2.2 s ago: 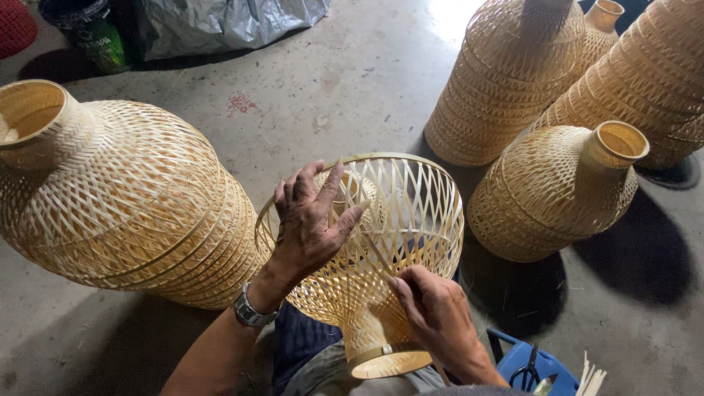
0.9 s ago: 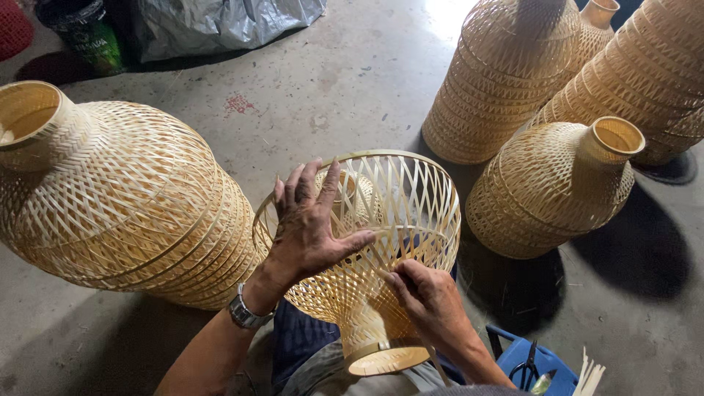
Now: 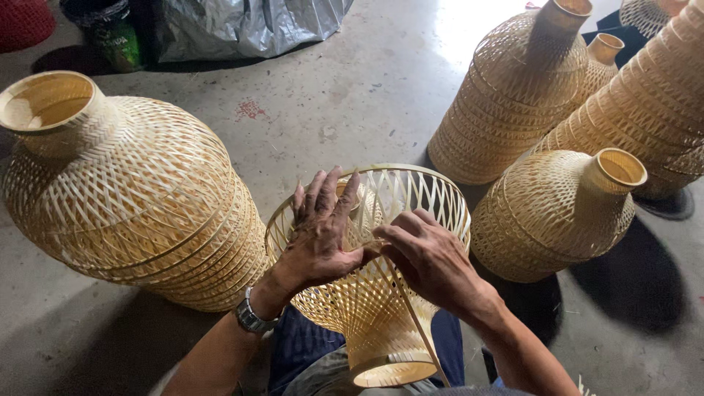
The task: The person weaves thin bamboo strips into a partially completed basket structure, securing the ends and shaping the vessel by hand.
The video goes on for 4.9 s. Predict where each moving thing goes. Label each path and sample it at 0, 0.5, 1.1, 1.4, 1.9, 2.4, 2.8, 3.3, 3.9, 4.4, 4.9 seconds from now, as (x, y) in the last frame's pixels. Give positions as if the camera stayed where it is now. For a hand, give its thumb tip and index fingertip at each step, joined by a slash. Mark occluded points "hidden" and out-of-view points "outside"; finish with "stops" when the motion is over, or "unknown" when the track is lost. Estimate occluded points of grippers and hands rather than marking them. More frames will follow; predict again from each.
thin bamboo strip: (407, 303) (404, 298) (402, 296) (401, 295) (399, 288) (400, 287) (402, 289) (402, 289) (398, 284) (398, 288) (398, 291)
right hand: (381, 250)/(377, 231) (383, 246)/(382, 235) (375, 238)/(383, 229) (376, 239)/(385, 234) (380, 222)/(386, 213) (387, 250)/(381, 232) (386, 243)/(392, 235) (379, 239)/(387, 231) (366, 208)/(377, 196) (384, 220)/(370, 196) (376, 231)/(367, 211)

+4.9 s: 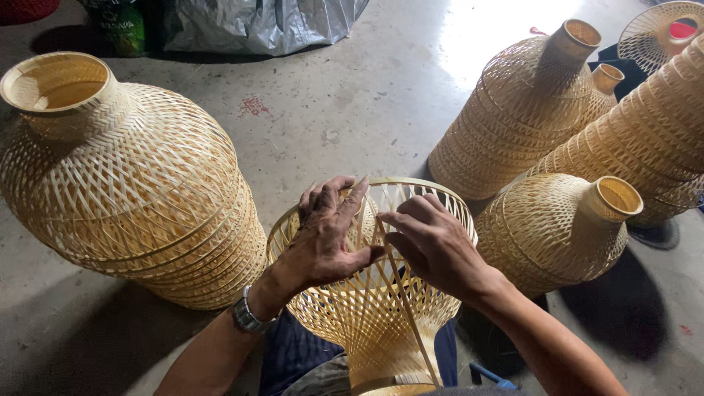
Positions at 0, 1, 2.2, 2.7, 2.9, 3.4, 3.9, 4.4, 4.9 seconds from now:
left hand: (387, 258)/(363, 179) (385, 231)/(359, 176) (364, 250)/(364, 188) (361, 241)/(374, 199) (362, 237)/(375, 198) (378, 222)/(368, 184) (392, 236)/(364, 182) (385, 236)/(363, 180) (387, 239)/(349, 175)
right hand: (387, 239)/(379, 218) (386, 238)/(387, 217) (389, 248)/(377, 221) (385, 258)/(381, 226) (382, 261)/(376, 229) (416, 287)/(426, 284) (401, 317)/(407, 308) (397, 307)/(399, 311) (405, 316)/(404, 324)

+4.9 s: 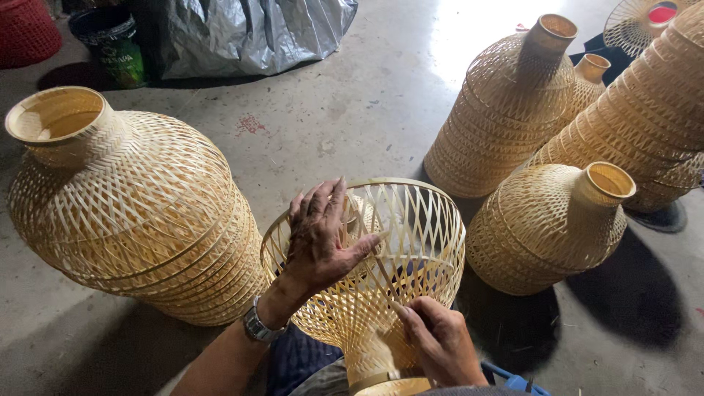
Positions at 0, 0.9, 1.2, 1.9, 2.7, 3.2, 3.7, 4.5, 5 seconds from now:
partly woven bamboo basket: (367, 286) (369, 288) (377, 279) (378, 241) (388, 272) (380, 280) stops
thin bamboo strip: (396, 299) (399, 301) (407, 299) (414, 287) (422, 295) (406, 290) (400, 294) (404, 290) (409, 289)
left hand: (377, 239)/(337, 181) (342, 190)/(334, 173) (353, 190)/(360, 187) (355, 155)/(363, 149) (366, 171)/(374, 168) (368, 174)/(372, 187) (382, 196)/(374, 176) (379, 186)/(375, 177) (373, 173)/(373, 181)
right hand: (403, 314)/(404, 322) (405, 311)/(407, 321) (412, 317)/(415, 328) (425, 309)/(423, 302) (424, 349)/(429, 329) (433, 351)/(437, 328) (412, 319)/(418, 318) (413, 312)/(420, 311) (424, 288)/(435, 291)

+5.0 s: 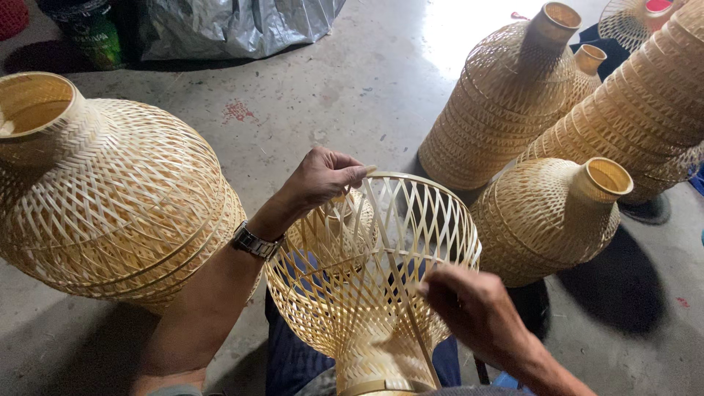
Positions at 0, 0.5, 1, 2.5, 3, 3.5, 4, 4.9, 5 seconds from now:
partly woven bamboo basket: (373, 284) (366, 285) (369, 289) (374, 302) (373, 309) stops
thin bamboo strip: (403, 294) (413, 285) (419, 293) (422, 312) (423, 316) stops
left hand: (365, 170)/(365, 178) (359, 170)/(363, 175) (352, 201)/(363, 197) (373, 226)/(385, 221) (370, 230)/(386, 224) (373, 230)/(388, 223) (374, 234)/(390, 226) (366, 246)/(388, 220) (371, 244)/(390, 219)
right hand: (419, 295)/(430, 298) (380, 198)/(380, 185) (384, 229)/(384, 213) (389, 261)/(380, 232) (396, 268)/(382, 237) (396, 273)/(383, 240) (396, 275)/(385, 242) (407, 272)/(386, 235) (406, 270)/(385, 234)

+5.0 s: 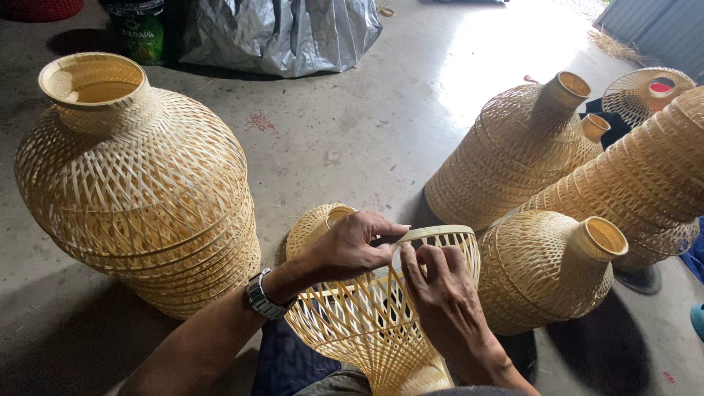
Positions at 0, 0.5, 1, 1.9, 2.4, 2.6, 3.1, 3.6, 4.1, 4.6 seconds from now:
partly woven bamboo basket: (385, 314) (384, 311) (382, 310) (388, 298) (413, 258) (418, 258) (414, 267) (411, 258) (403, 240) (389, 230)
thin bamboo strip: (432, 327) (431, 324) (428, 322) (421, 325) (454, 299) (466, 305) (465, 311) (451, 292) (449, 276) (448, 259)
left hand: (393, 250)/(412, 231) (393, 245)/(409, 227) (383, 245)/(403, 228) (383, 232)/(389, 224) (382, 224)/(387, 213) (390, 231)/(394, 217) (378, 242)/(383, 244) (368, 241)/(377, 244) (349, 230)/(358, 232) (318, 236)/(325, 231)
right hand: (419, 281)/(406, 243) (412, 276)/(403, 238) (404, 271)/(402, 243) (468, 302)/(479, 283) (433, 305)/(446, 287) (416, 280)/(424, 264) (393, 285)/(400, 265) (381, 263)/(386, 260) (402, 286)/(415, 269) (440, 293)/(469, 277)

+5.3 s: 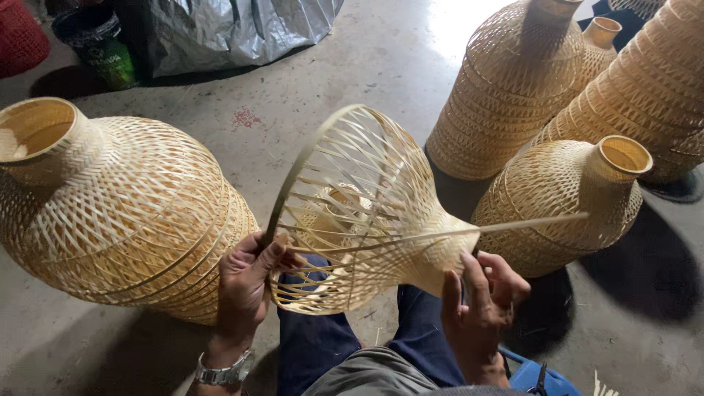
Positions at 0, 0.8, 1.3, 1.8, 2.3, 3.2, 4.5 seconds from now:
partly woven bamboo basket: (365, 218) (348, 215) (347, 217) (334, 206) (336, 209) (336, 198) (355, 178)
thin bamboo strip: (445, 233) (462, 258) (438, 239) (422, 220) (428, 229) (465, 290) (439, 258)
left hand: (276, 244)/(286, 239) (253, 246)/(266, 242) (256, 247)/(270, 242) (242, 237)/(253, 232) (235, 239)/(248, 229) (237, 252)/(248, 246) (301, 278)/(296, 262)
right hand: (450, 270)/(468, 252) (381, 262)/(383, 245) (365, 267)/(365, 252) (396, 249)/(399, 225) (385, 246)/(388, 222) (386, 264)/(392, 248) (394, 225)/(397, 224)

